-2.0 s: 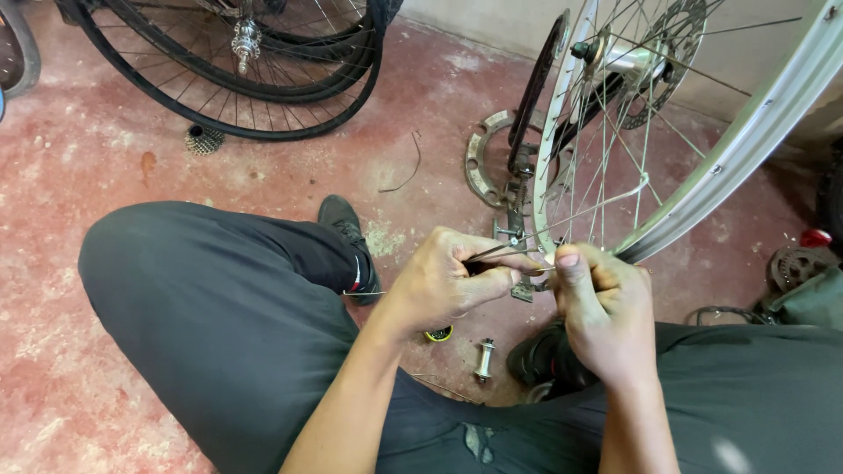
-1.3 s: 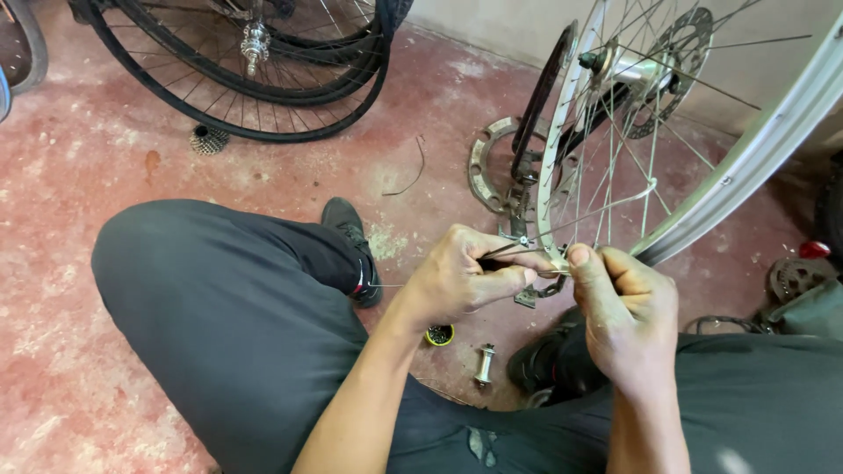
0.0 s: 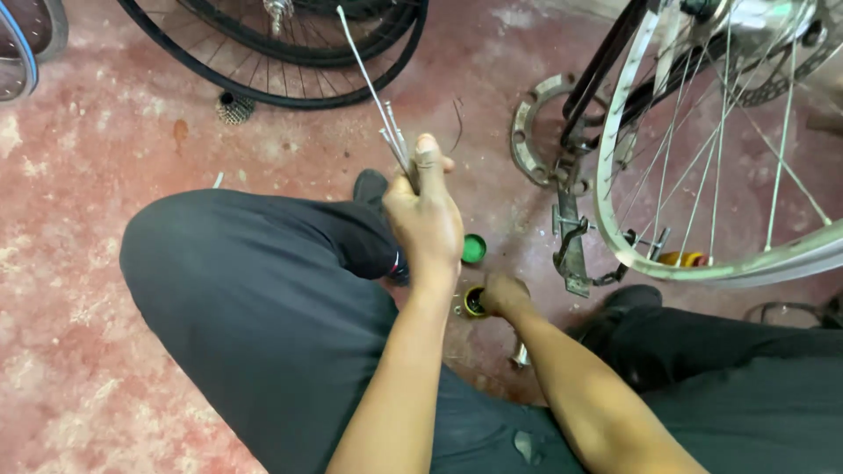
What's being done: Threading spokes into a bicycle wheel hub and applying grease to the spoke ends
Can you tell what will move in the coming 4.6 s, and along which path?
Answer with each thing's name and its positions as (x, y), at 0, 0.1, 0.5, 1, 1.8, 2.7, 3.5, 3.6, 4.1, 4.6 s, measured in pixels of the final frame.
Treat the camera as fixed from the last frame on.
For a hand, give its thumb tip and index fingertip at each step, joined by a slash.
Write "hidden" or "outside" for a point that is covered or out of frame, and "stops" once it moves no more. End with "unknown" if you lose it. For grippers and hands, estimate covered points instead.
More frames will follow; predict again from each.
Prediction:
small yellow jar: (476, 302) (472, 277) (504, 209) (544, 223) (561, 226) (567, 239) (577, 240) (580, 239) (570, 235) (565, 230)
bunch of metal spokes: (404, 161) (396, 161) (435, 168) (507, 156) (521, 164) (520, 172) (527, 176) (529, 175) (517, 170) (513, 164)
left hand: (427, 144)/(451, 169) (416, 141)/(440, 165) (463, 146)/(474, 162) (482, 158)/(535, 173) (499, 164)/(554, 190) (498, 170)/(571, 201) (507, 174)/(570, 205) (508, 175)/(572, 204) (500, 171)/(560, 196) (499, 170)/(550, 192)
right hand: (488, 295)/(494, 290) (486, 278)/(492, 271) (528, 222)/(534, 170) (601, 265)/(614, 235) (571, 303)/(546, 259) (546, 307)/(545, 276) (552, 302)/(554, 281) (554, 305)/(555, 280) (564, 309)/(570, 273) (569, 293)/(558, 253)

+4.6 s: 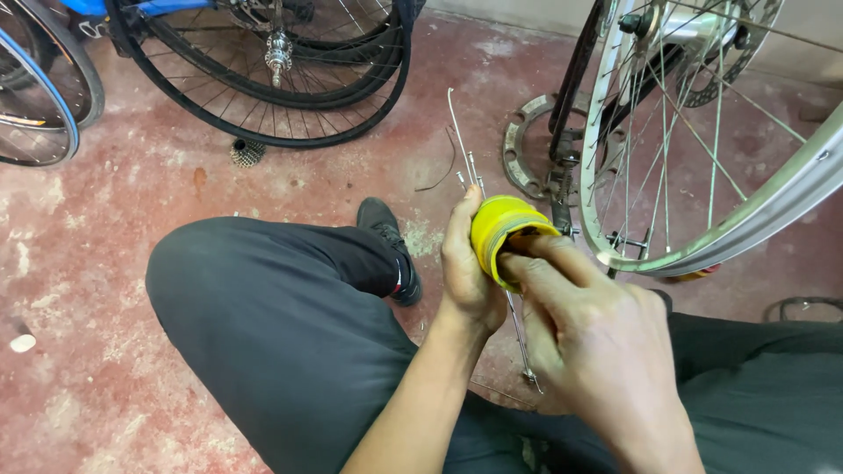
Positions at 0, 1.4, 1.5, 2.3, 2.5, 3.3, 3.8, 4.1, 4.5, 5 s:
bunch of metal spokes: (477, 186) (468, 183) (465, 182) (469, 185) (464, 186) (463, 191) (466, 194) (458, 190) (455, 187) (452, 184)
left hand: (465, 192)/(513, 208) (456, 190)/(517, 205) (455, 191)/(510, 204) (459, 195)/(516, 204) (454, 197)/(510, 207) (453, 201)/(504, 210) (458, 208)/(487, 220) (456, 202)/(489, 213) (456, 199)/(503, 206) (454, 196)/(494, 206)
right hand: (532, 297)/(517, 260) (516, 312)/(511, 268) (516, 307)/(513, 257) (499, 342)/(503, 293) (507, 339)/(499, 284) (511, 322)/(493, 267) (517, 305)/(513, 258) (518, 302)/(518, 254) (520, 310)/(511, 265) (523, 311)/(510, 277)

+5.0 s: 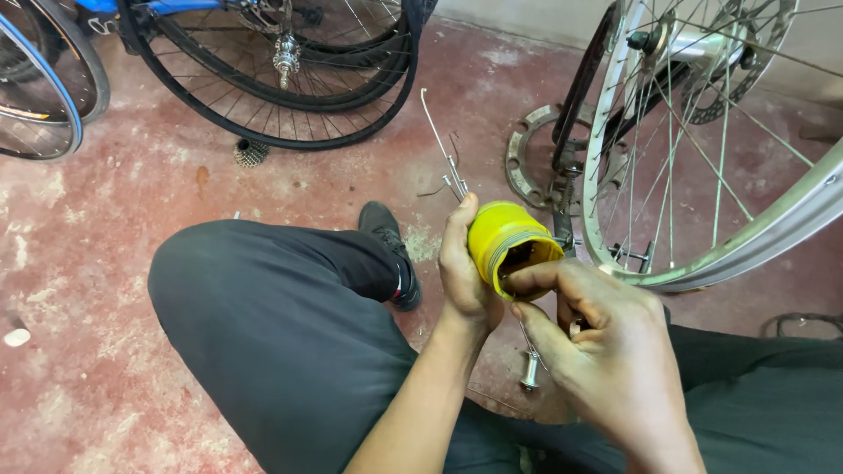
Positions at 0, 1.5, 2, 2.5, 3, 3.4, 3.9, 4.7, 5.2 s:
small metal spoke nipple: hidden (564, 301) (578, 319) (590, 309) (554, 283) (537, 316) hidden hidden hidden
right hand: (530, 321)/(518, 286) (568, 317)/(562, 282) (592, 323)/(567, 304) (610, 307)/(572, 303) (571, 303)/(571, 286) (547, 328)/(548, 317) (511, 351)/(515, 301) (521, 319)/(512, 295) (509, 305)/(515, 274)

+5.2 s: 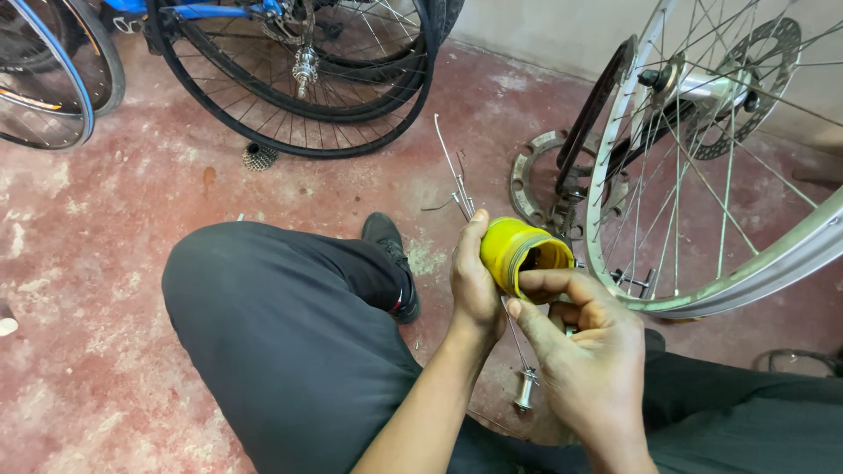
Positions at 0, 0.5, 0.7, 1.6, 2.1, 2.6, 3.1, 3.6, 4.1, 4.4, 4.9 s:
bunch of metal spokes: (469, 209) (459, 212) (451, 214) (448, 219) (445, 219) (449, 217) (450, 219) (455, 220) (462, 222) stops
left hand: (473, 219)/(503, 229) (469, 219)/(496, 237) (464, 217)/(490, 237) (471, 216)/(480, 223) (473, 211)/(483, 219) (476, 210)/(483, 225) (483, 210)/(482, 224) (485, 216)/(486, 225) (493, 217)/(488, 231) stops
right hand: (515, 314)/(522, 284) (514, 313)/(519, 287) (516, 302)/(516, 278) (532, 281)/(527, 260) (532, 277)/(525, 254) (530, 278)/(525, 257) (526, 290)/(508, 268) (519, 294)/(510, 282) (518, 294)/(513, 287) (515, 291)/(514, 283) (510, 290)/(509, 278)

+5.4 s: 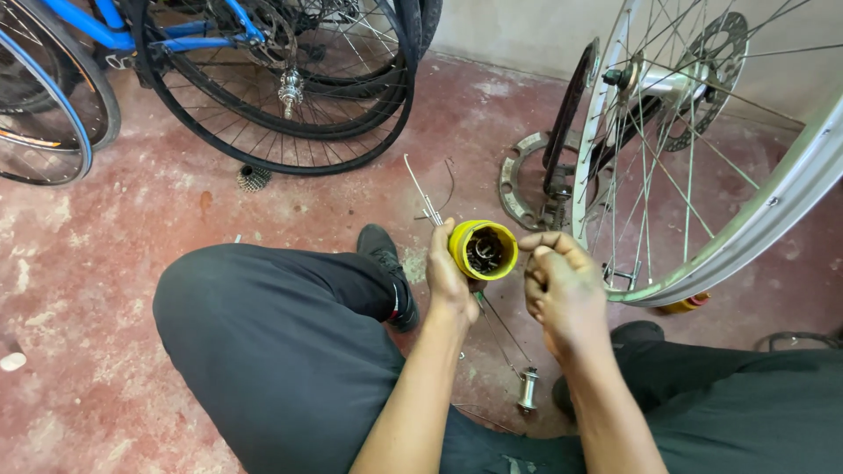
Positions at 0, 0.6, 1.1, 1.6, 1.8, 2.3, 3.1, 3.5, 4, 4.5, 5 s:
small yellow jar: (483, 250) (489, 256) (489, 350) (478, 383) stops
bunch of metal spokes: (436, 220) (429, 229) (443, 212) (433, 208) (435, 211) (449, 216) (440, 255) (425, 245) (435, 250) (441, 253) (459, 254)
long silver spoke with hooked end: hidden hidden hidden hidden hidden hidden (407, 179) (382, 211) (390, 216) (397, 215) (432, 213)
left hand: (451, 219)/(463, 237) (446, 219)/(444, 230) (450, 208)/(479, 216) (440, 200)/(469, 208) (443, 200)/(471, 208) (454, 207)/(488, 215) (437, 238)/(452, 190) (413, 228)/(414, 192) (413, 231)/(413, 192) (426, 233)/(430, 209) (459, 243)/(474, 225)
right hand: (539, 250)/(522, 242) (511, 260)/(513, 261) (485, 296)/(489, 300) (492, 318)/(493, 325) (491, 332)/(492, 340) (481, 325)/(482, 336) (551, 301)/(541, 309) (557, 308)/(540, 295) (546, 322)/(549, 317) (528, 319)/(536, 312) (532, 331)/(535, 328)

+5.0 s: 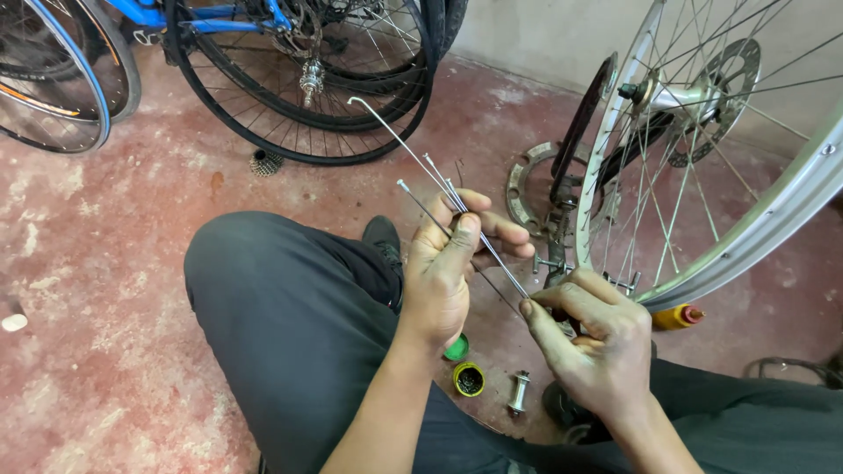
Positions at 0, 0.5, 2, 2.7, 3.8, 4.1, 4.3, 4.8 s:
bunch of metal spokes: (468, 230) (447, 212) (468, 242) (480, 248) stops
long silver spoke with hooked end: (445, 191) (489, 189) (449, 206) (448, 197) stops
left hand: (469, 220)/(484, 204) (458, 210)/(470, 222) (492, 229)/(517, 245) (505, 236)/(527, 254) stops
right hand: (531, 310)/(534, 308) (585, 290)/(591, 301) (556, 291)/(578, 273) (551, 293)/(566, 281) (556, 291)/(565, 280) (547, 298)/(560, 278) (553, 295)/(558, 274) (545, 292)/(555, 280)

